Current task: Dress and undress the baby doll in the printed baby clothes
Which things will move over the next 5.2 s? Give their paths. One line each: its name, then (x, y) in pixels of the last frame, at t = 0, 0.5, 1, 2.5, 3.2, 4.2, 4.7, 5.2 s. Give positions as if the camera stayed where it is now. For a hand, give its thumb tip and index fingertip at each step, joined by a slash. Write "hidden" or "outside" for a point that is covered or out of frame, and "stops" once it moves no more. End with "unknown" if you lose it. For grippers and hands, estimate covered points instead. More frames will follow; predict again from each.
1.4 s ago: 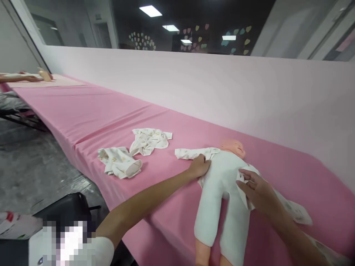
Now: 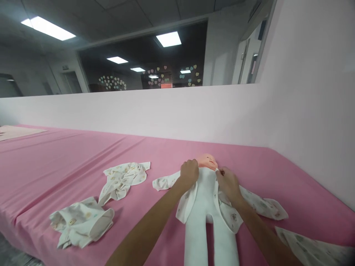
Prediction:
white baby shirt with green print: (217, 192) (216, 186) (216, 187) (214, 185) (215, 186) (219, 189) (218, 189) (215, 188)
right hand: (219, 171)/(216, 175) (210, 165)/(207, 167) (210, 165)/(207, 166) (209, 167)/(206, 168) (207, 170)/(208, 174) unknown

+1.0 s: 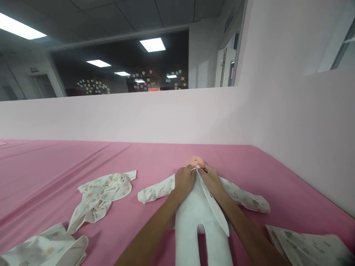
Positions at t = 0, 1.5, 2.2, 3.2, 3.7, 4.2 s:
left hand: (192, 169)/(193, 171) (196, 169)/(194, 174) (195, 173)/(194, 176) (190, 174)/(193, 174) (192, 178)/(194, 180) (194, 176)/(195, 180)
right hand: (199, 167)/(196, 169) (198, 170)/(194, 171) (196, 173)/(196, 178) unknown

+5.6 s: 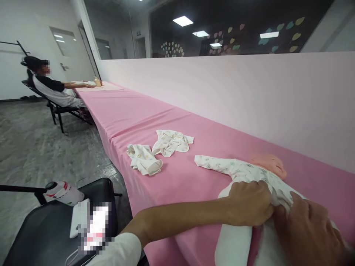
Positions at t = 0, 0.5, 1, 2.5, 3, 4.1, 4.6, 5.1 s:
white baby shirt with green print: (263, 180) (262, 180) (266, 183) (272, 188) (273, 188) (273, 196) (269, 196) (268, 181)
left hand: (273, 207)/(264, 196) (263, 213)/(265, 207) (262, 203)/(258, 195) (261, 205)/(262, 206) (264, 201)/(260, 205) (251, 220)/(250, 221) (226, 200)/(227, 201) (229, 170)/(232, 173)

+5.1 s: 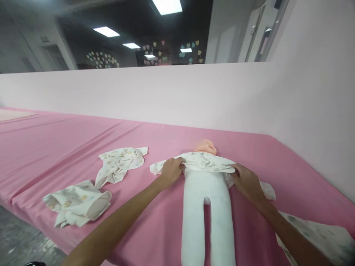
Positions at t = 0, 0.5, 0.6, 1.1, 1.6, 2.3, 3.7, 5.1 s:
white baby shirt with green print: (205, 161) (205, 162) (207, 161) (206, 160) (208, 162) (207, 163) (227, 252) hidden
white baby pants with green print: (317, 239) (317, 239) (317, 239) (317, 239) (317, 239) outside hidden hidden
left hand: (179, 165)/(182, 166) (177, 170)/(180, 168) (177, 168)/(180, 167) (185, 159)/(185, 162) (190, 173)/(189, 169) (187, 177)/(189, 167) outside unknown
right hand: (233, 170)/(228, 170) (231, 178)/(233, 182) (235, 173)/(234, 176) (234, 178)/(234, 179) (228, 183)/(228, 185) (303, 245)/(295, 235) unknown

